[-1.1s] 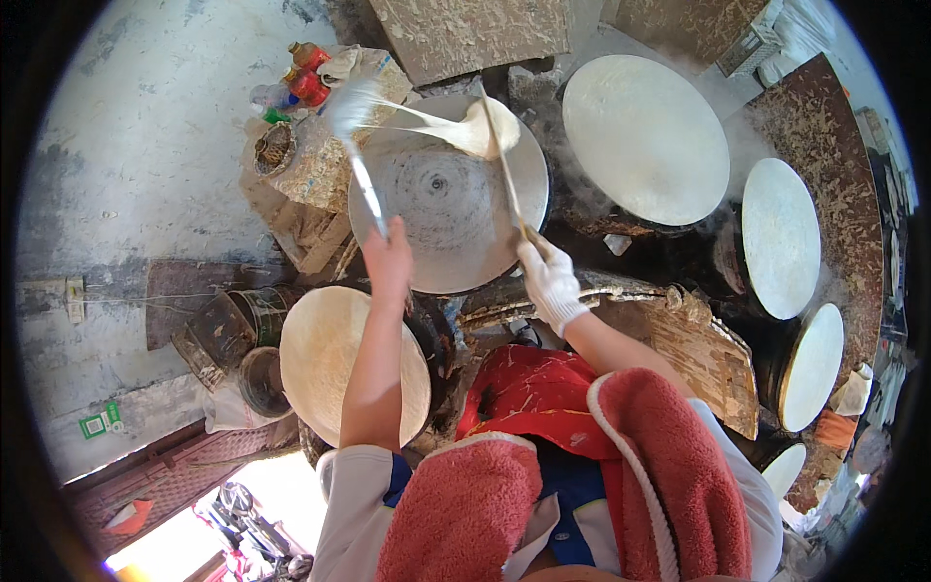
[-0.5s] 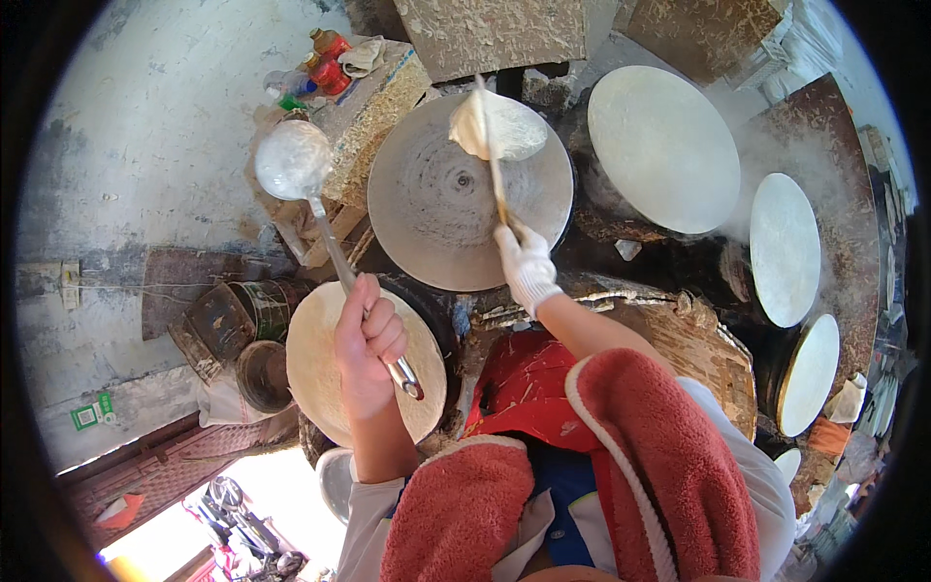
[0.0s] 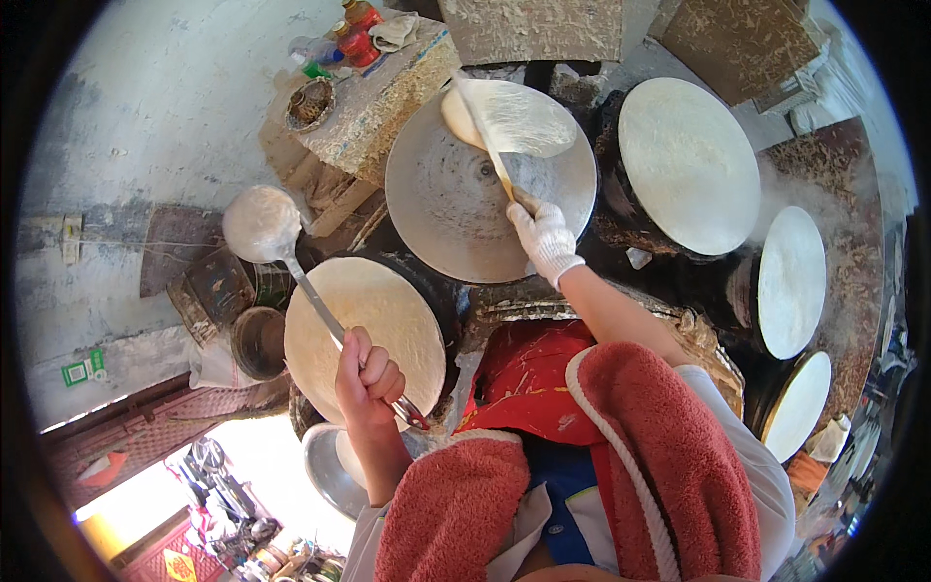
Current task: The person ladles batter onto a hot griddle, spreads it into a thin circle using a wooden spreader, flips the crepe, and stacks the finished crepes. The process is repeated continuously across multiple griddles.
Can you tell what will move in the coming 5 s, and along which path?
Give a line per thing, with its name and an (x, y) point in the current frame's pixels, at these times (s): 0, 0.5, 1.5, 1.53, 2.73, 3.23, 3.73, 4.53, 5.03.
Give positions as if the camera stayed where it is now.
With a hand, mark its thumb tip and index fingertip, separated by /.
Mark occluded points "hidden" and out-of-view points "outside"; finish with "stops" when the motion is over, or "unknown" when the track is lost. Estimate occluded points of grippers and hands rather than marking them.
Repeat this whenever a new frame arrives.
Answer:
long-handled metal ladle: (295, 271) (302, 312) (320, 391) (321, 393) (318, 424) (302, 466) (292, 447) (327, 422) (359, 399)
flat wooden spreader stick: (489, 145) (462, 151) (454, 180) (454, 164) (525, 278) (499, 248) (506, 228) (493, 282) (544, 284)
right hand: (519, 210)/(522, 197) (531, 199)/(527, 185) (539, 173)/(525, 162) (537, 164)/(523, 153) (577, 343)/(575, 334) (504, 308)/(500, 321) (519, 283)/(505, 294) (543, 351)/(539, 355) (607, 332)/(602, 342)

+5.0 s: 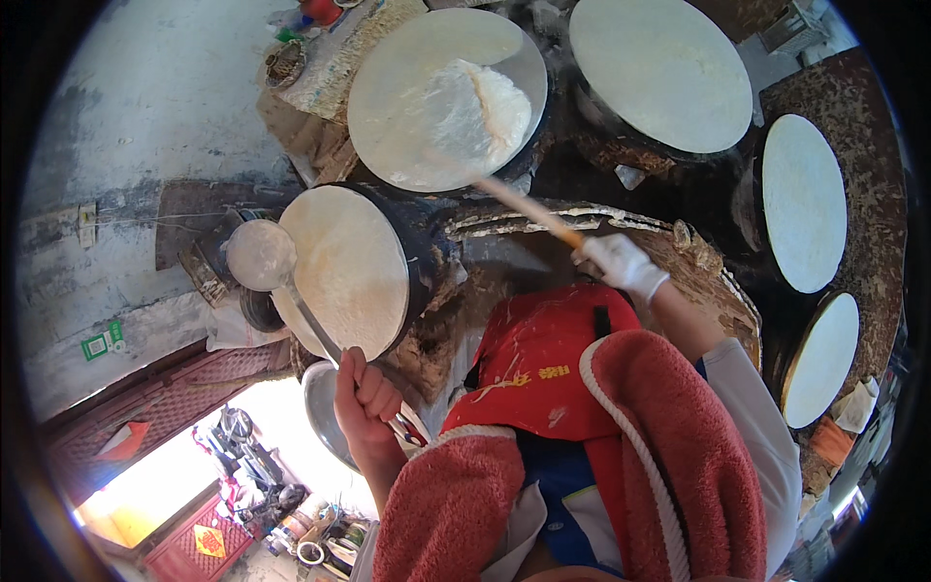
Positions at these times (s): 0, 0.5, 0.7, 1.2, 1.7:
long-handled metal ladle: (298, 301) (326, 278) (325, 266) (427, 143) (400, 144)
flat wooden spreader stick: (512, 199) (545, 90) (512, 87) (542, 96) (540, 82)
left hand: (342, 352)/(352, 379) (377, 335)/(390, 364) (380, 325)/(393, 353) (435, 174)/(443, 190) (420, 162)/(422, 177)
right hand: (585, 248)/(583, 263) (597, 137)/(597, 156) (554, 119)/(560, 138) (568, 133)/(572, 141) (564, 153)/(567, 168)

